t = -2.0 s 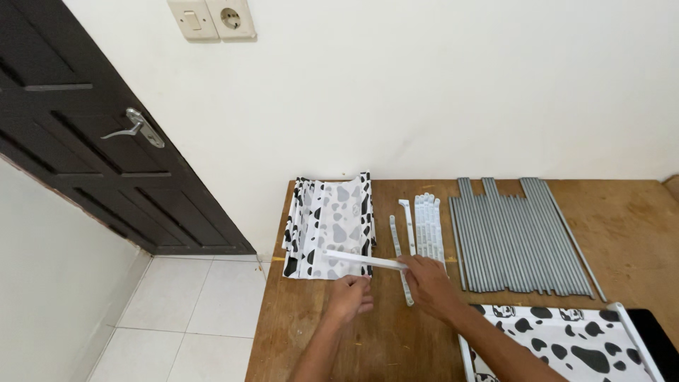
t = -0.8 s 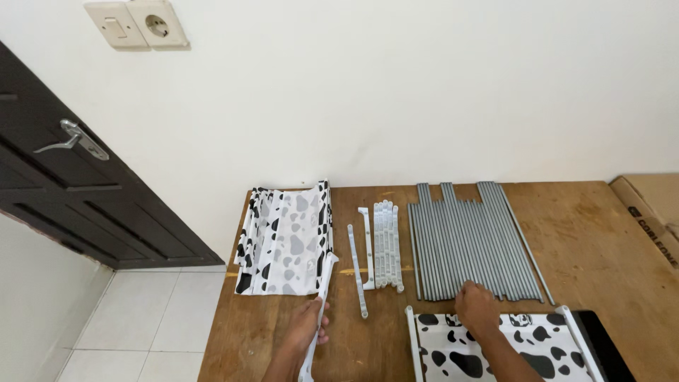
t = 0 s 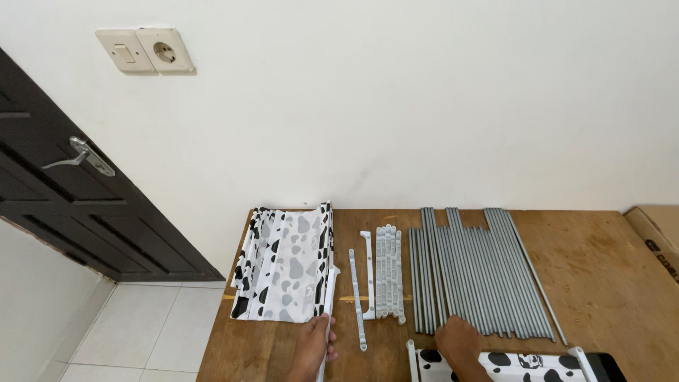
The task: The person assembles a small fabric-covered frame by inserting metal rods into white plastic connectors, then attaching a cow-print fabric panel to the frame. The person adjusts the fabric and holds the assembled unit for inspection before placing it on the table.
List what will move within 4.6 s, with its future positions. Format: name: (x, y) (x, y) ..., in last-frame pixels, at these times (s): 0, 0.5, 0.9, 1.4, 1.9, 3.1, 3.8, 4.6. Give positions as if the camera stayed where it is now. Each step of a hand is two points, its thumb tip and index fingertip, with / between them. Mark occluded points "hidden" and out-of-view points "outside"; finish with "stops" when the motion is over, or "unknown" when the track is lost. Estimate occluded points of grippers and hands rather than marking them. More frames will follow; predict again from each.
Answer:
white plastic connector bar: (327, 322) (323, 322) (313, 312) (261, 294) (215, 287) (232, 302) (235, 320) (229, 308)
gray metal rod: (439, 267) (442, 271) (431, 253) (307, 325) (338, 349) (363, 339) (364, 343) (337, 327)
left hand: (325, 316)/(335, 324) (321, 313)/(332, 321) (310, 295)/(324, 297) (256, 280)/(274, 278) (205, 272)/(228, 269) (231, 289)/(244, 298) (232, 295)/(251, 308) (234, 291)/(243, 301)
right hand: (442, 330)/(449, 335) (449, 328)/(459, 334) (453, 319)/(448, 332) (308, 333)/(313, 346) (313, 351)/(332, 361) (312, 345)/(331, 337) (298, 352)/(320, 345) (306, 333)/(322, 330)

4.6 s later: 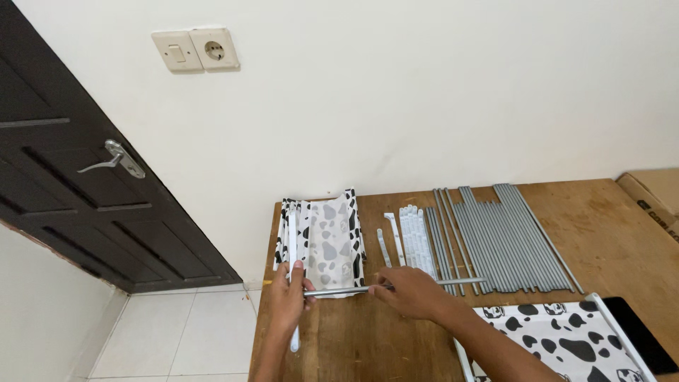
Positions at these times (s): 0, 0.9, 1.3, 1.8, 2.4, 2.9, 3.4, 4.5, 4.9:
white plastic connector bar: (294, 278) (308, 275) (306, 272) (305, 268) (290, 261) (275, 270) (272, 269) (286, 280) (266, 297)
gray metal rod: (395, 286) (405, 319) (393, 324) (409, 317) (391, 313) (389, 312) (387, 315) (397, 313) (363, 283)
gray metal rod: (445, 240) (445, 240) (446, 238) (458, 238) (382, 216) (384, 267) (390, 263) (400, 272) (355, 246)
left hand: (298, 262)/(305, 272) (310, 268)/(314, 283) (308, 265)/(316, 277) (305, 257)/(316, 271) (291, 245)/(307, 255) (270, 249)/(290, 255) (268, 247)/(287, 252) (287, 265)/(296, 269) (261, 270)/(275, 271)
right hand: (372, 291)/(383, 289) (460, 276)/(462, 279) (457, 281)/(464, 283) (465, 264)/(462, 272) (407, 231)/(401, 244) (392, 270)/(400, 279) (397, 270)/(407, 268) (381, 274)/(400, 290) (389, 235)/(396, 215)

